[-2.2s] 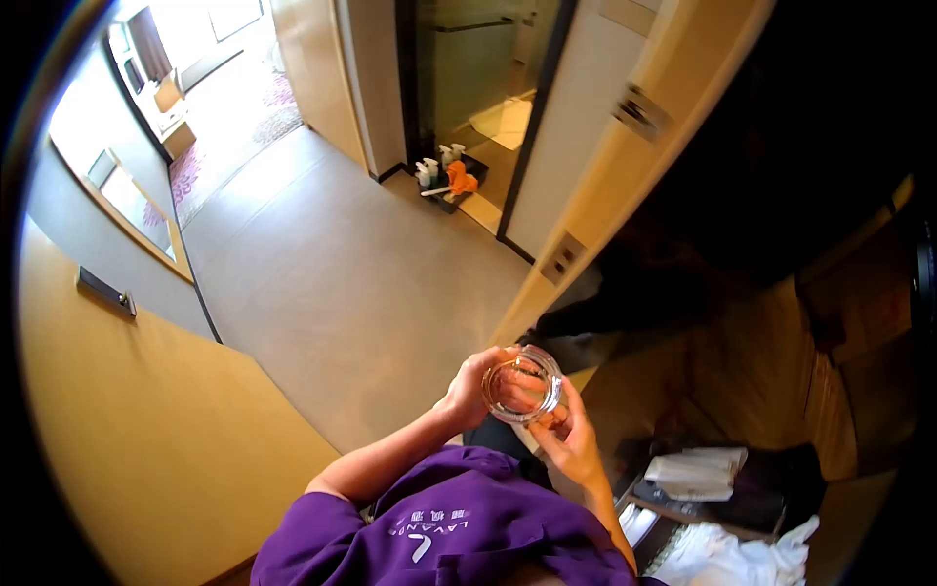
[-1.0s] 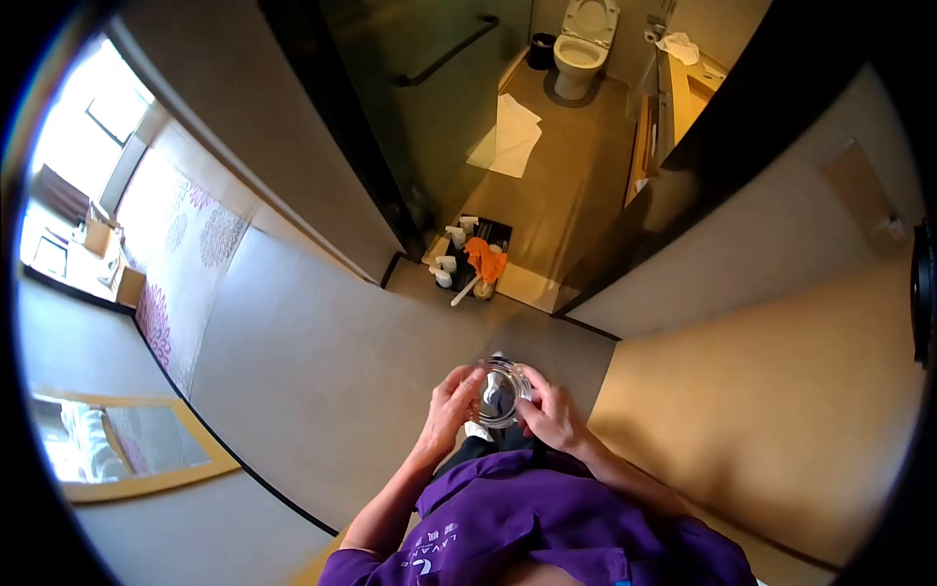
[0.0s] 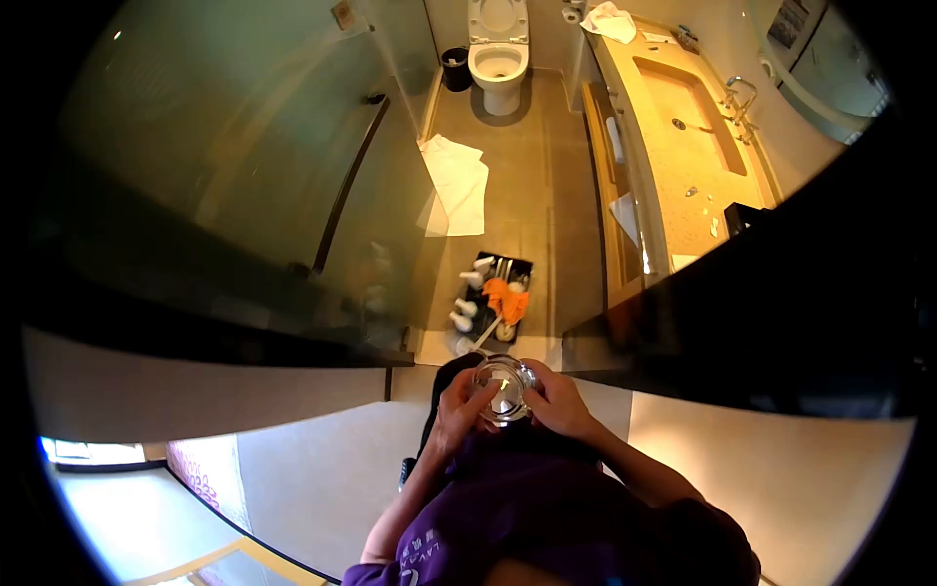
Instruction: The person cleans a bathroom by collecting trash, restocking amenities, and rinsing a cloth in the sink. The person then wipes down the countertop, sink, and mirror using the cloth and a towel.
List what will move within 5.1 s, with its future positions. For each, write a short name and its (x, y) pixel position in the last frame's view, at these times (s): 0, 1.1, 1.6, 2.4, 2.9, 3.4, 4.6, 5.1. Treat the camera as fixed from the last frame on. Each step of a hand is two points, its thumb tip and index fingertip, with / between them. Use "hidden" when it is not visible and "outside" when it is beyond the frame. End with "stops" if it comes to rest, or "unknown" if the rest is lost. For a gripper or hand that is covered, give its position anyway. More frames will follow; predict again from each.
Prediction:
clear glass ashtray: (502, 390) (520, 130) (519, 83) (517, 58) (636, 70) (699, 140) stops
left hand: (493, 385)/(493, 376) (518, 111)/(518, 116) (516, 64)/(521, 71) (514, 45)/(518, 50) (598, 36)/(602, 45) (651, 62)/(655, 66) (720, 79)/(724, 85) (648, 41)/(645, 36)
right hand: (525, 394)/(521, 366) (534, 140)/(540, 132) (530, 91)/(537, 89) (528, 63)/(535, 62) (641, 71)/(649, 76) (697, 142)/(706, 151) (660, 92)/(660, 92) (656, 53)/(656, 56)

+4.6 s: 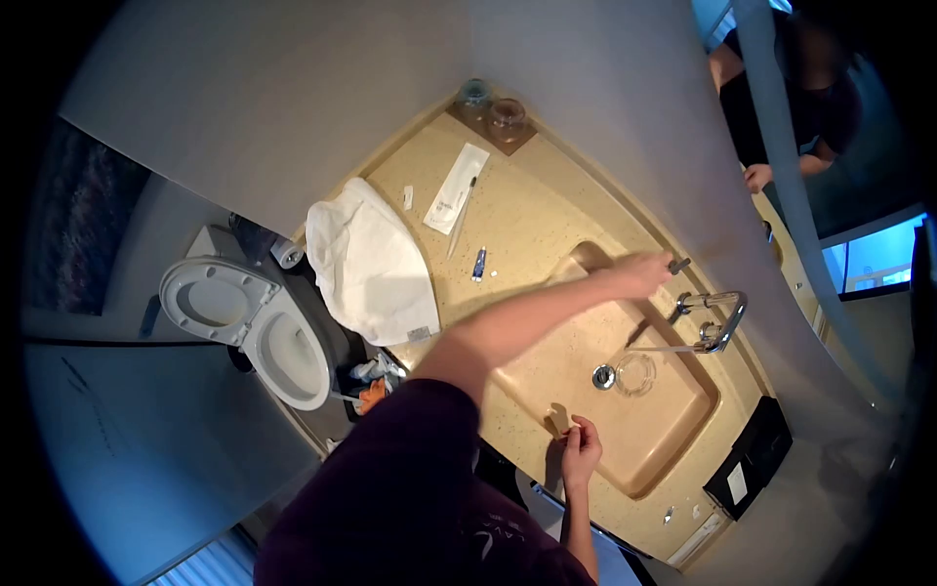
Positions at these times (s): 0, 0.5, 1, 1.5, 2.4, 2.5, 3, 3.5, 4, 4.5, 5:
crumpled white hand towel: (369, 264) (369, 264) (369, 264) (369, 264) (377, 267) (383, 266) (403, 239) (547, 165) stops
white paper wrapper with toothbrush: (457, 189) (457, 189) (477, 190) (467, 191) (322, 213) (349, 221) (365, 175) (562, 64) (657, 466) (699, 506) (698, 493)
small blue toothpaste tube: (479, 264) (479, 264) (477, 257) (518, 343) (612, 479) (619, 471) (561, 434) hidden hidden hidden hidden
left hand: (661, 276)/(663, 259) (431, 193)/(413, 178) (466, 215)/(455, 197) (463, 209)/(449, 193) (355, 232)/(328, 232) (365, 239)/(333, 234) (401, 189)/(393, 191) (542, 79)/(528, 79) (668, 470)/(654, 484) (693, 502)/(704, 496) (697, 505)/(691, 507)
right hand: (576, 427)/(572, 419) (511, 330)/(511, 324) (481, 266)/(490, 261) (516, 358)/(522, 356) (628, 459)/(615, 473) (628, 449)/(615, 463) (563, 404)/(558, 423) (581, 438)/(572, 454) (656, 538)/(639, 537) (703, 540)/(710, 543) (704, 544)/(703, 546)

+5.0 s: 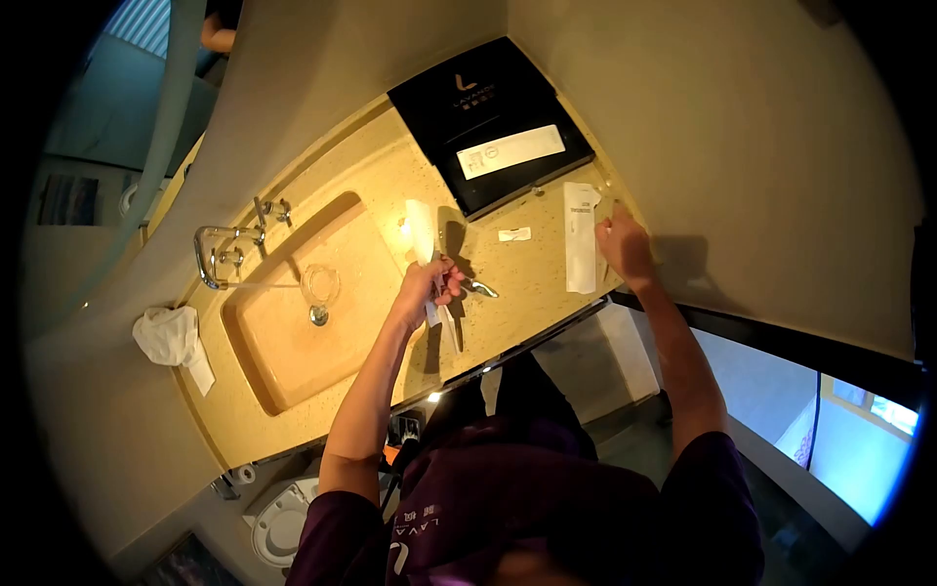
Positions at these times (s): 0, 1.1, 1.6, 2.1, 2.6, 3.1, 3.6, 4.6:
white paper wrapper with toothbrush: (427, 256) (534, 239) (424, 273) (395, 281) (402, 284) (398, 278) (385, 270) (403, 264)
white paper wrapper with toothbrush: (581, 239) (561, 243) (457, 289) (429, 320) (438, 324) (418, 309) (404, 304) (432, 332)
torn white wrapper corner: (591, 195) (591, 195) (591, 195) (591, 195) (545, 228) hidden hidden hidden
long white amenity packet: (509, 151) (509, 151) (509, 151) (509, 151) (509, 151) (509, 151) (509, 151) (451, 292)
left hand: (449, 259)/(453, 268) (508, 252)/(505, 241) (433, 276)/(454, 278) (423, 282)/(434, 284) (434, 290)/(441, 288) (420, 274)/(431, 270) (407, 271)/(419, 268) (422, 281)/(443, 275)
right hand: (605, 222)/(613, 222) (564, 254)/(582, 248) (459, 286)/(473, 287) (473, 272)/(479, 267) (538, 224)/(548, 228) (430, 298)/(442, 283) (423, 294)/(411, 275) (462, 296)/(470, 280)

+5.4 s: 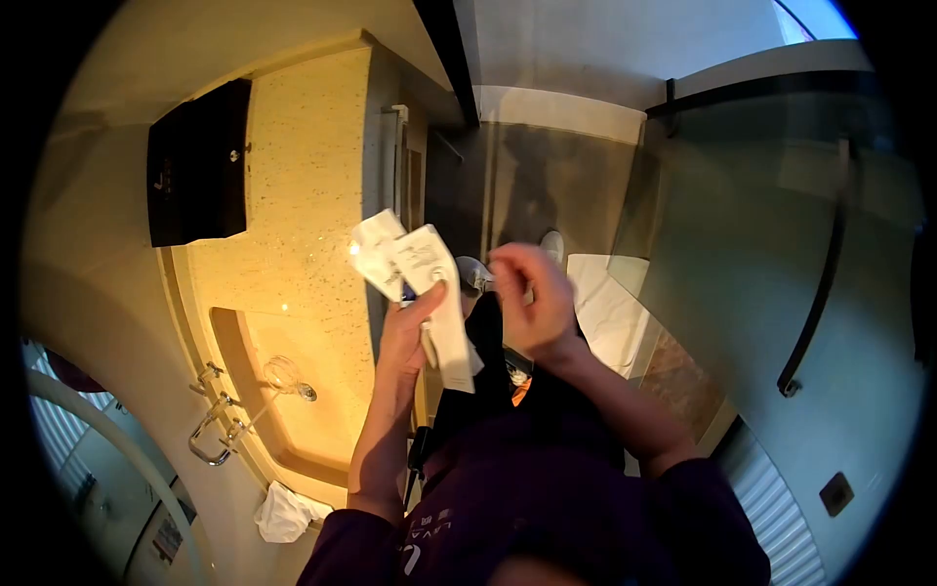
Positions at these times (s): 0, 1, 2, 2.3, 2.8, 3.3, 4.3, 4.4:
white paper wrapper with toothbrush: (378, 256) (488, 235) (537, 219) (588, 216) (651, 223) (746, 368) (661, 510) (651, 508)
long white amenity packet: (438, 305) (513, 236) (564, 250) (606, 284) (577, 233) (655, 310) (646, 476) (636, 478)
slim disposable toothbrush: (448, 146) (448, 146) (610, 240) (640, 316) (660, 381) (592, 426) (538, 466) (553, 465)
left hand: (440, 286)/(440, 272) (516, 251)/(513, 241) (567, 244)/(566, 236) (618, 276)/(616, 260) (640, 277)/(631, 269) (703, 395)/(691, 382) (640, 517)/(639, 508) (631, 518)/(632, 506)
right hand: (498, 271)/(498, 259) (488, 182)/(484, 170) (613, 264)/(613, 260) (646, 313)/(635, 311) (654, 377)/(649, 375) (586, 425)/(579, 420) (536, 466)/(531, 461) (550, 467)/(546, 464)

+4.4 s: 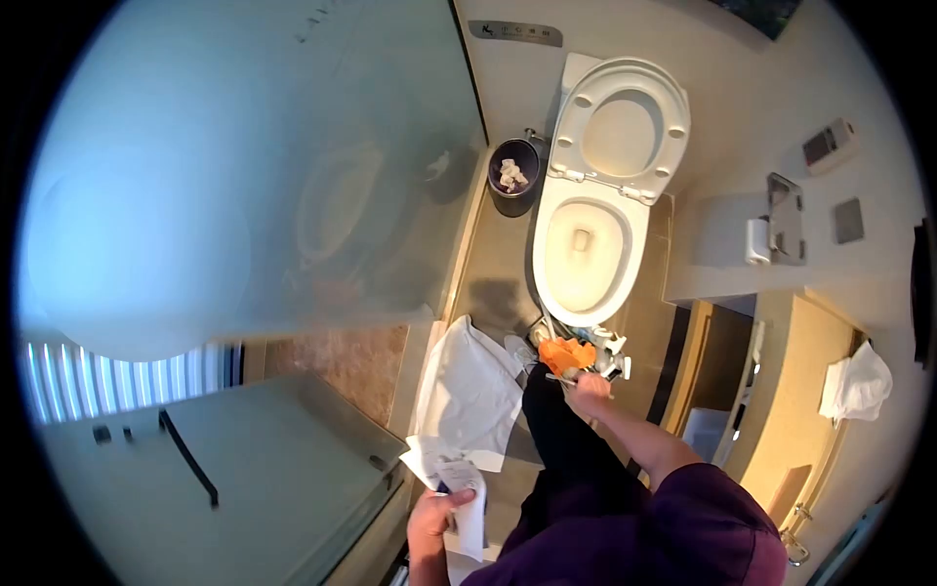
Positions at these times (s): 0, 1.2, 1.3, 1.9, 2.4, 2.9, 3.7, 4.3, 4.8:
white paper wrapper with toothbrush: (423, 461) (437, 369) (432, 367) (399, 523) (421, 567) (415, 577) outside outside outside
long white amenity packet: (466, 504) (464, 392) (459, 395) (443, 550) (454, 571) (448, 579) outside outside outside
slim disposable toothbrush: (564, 379) (481, 266) (475, 285) (425, 478) (423, 508) (422, 519) outside outside outside
round black trash bin: (514, 177) (506, 247) (501, 267) (455, 418) (448, 449) (442, 445) (497, 567) outside outside
left hand: (470, 495)/(464, 473) (469, 384)/(471, 380) (464, 388)/(468, 384) (435, 540)/(438, 523) (448, 568)/(448, 557) (439, 573)/(441, 563) outside outside outside
right hand: (569, 383)/(574, 383) (493, 276)/(493, 275) (490, 295)/(489, 294) (452, 478)/(454, 465) (451, 498)/(447, 490) (446, 504)/(444, 496) outside outside outside

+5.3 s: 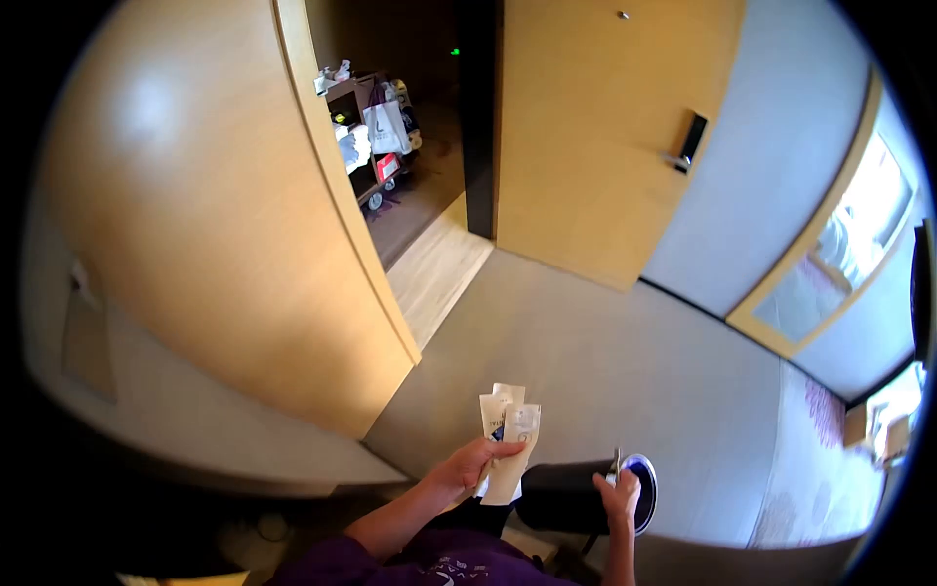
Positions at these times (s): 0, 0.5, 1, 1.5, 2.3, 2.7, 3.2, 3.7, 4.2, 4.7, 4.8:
white paper wrapper with toothbrush: (498, 410) (446, 221) (378, 172) (312, 167) (233, 178) (198, 166) (216, 171) hidden hidden hidden hidden
long white amenity packet: (511, 454) (467, 238) (399, 174) (333, 161) (250, 174) (214, 164) (212, 164) hidden hidden hidden hidden
slim disposable toothbrush: (616, 466) (604, 255) (481, 165) (358, 151) (234, 103) (233, 100) (231, 96) (220, 121) (210, 148) (201, 175) (205, 171)
round black trash bin: (586, 497) (581, 273) (477, 171) (361, 151) (200, 115) (201, 120) (201, 114) (168, 169) (199, 243) (243, 252) (249, 256)
left hand: (520, 444)/(528, 445) (470, 226)/(475, 235) (398, 168)/(401, 171) (329, 158)/(329, 161) (245, 173)/(246, 177) (212, 161)/(212, 165) (210, 162)/(208, 167) (163, 175)/(159, 187) (216, 233)/(215, 243) (255, 239)/(252, 254) (262, 242)/(259, 257)
right hand: (596, 478)/(612, 484) (590, 266)/(599, 264) (476, 176)/(483, 172) (358, 152)/(363, 153) (226, 105)/(221, 105) (227, 110)/(221, 110) (226, 96)/(219, 97) (174, 167)/(175, 167) (220, 221)/(215, 226) (202, 165)/(201, 164) (206, 163)/(200, 164)

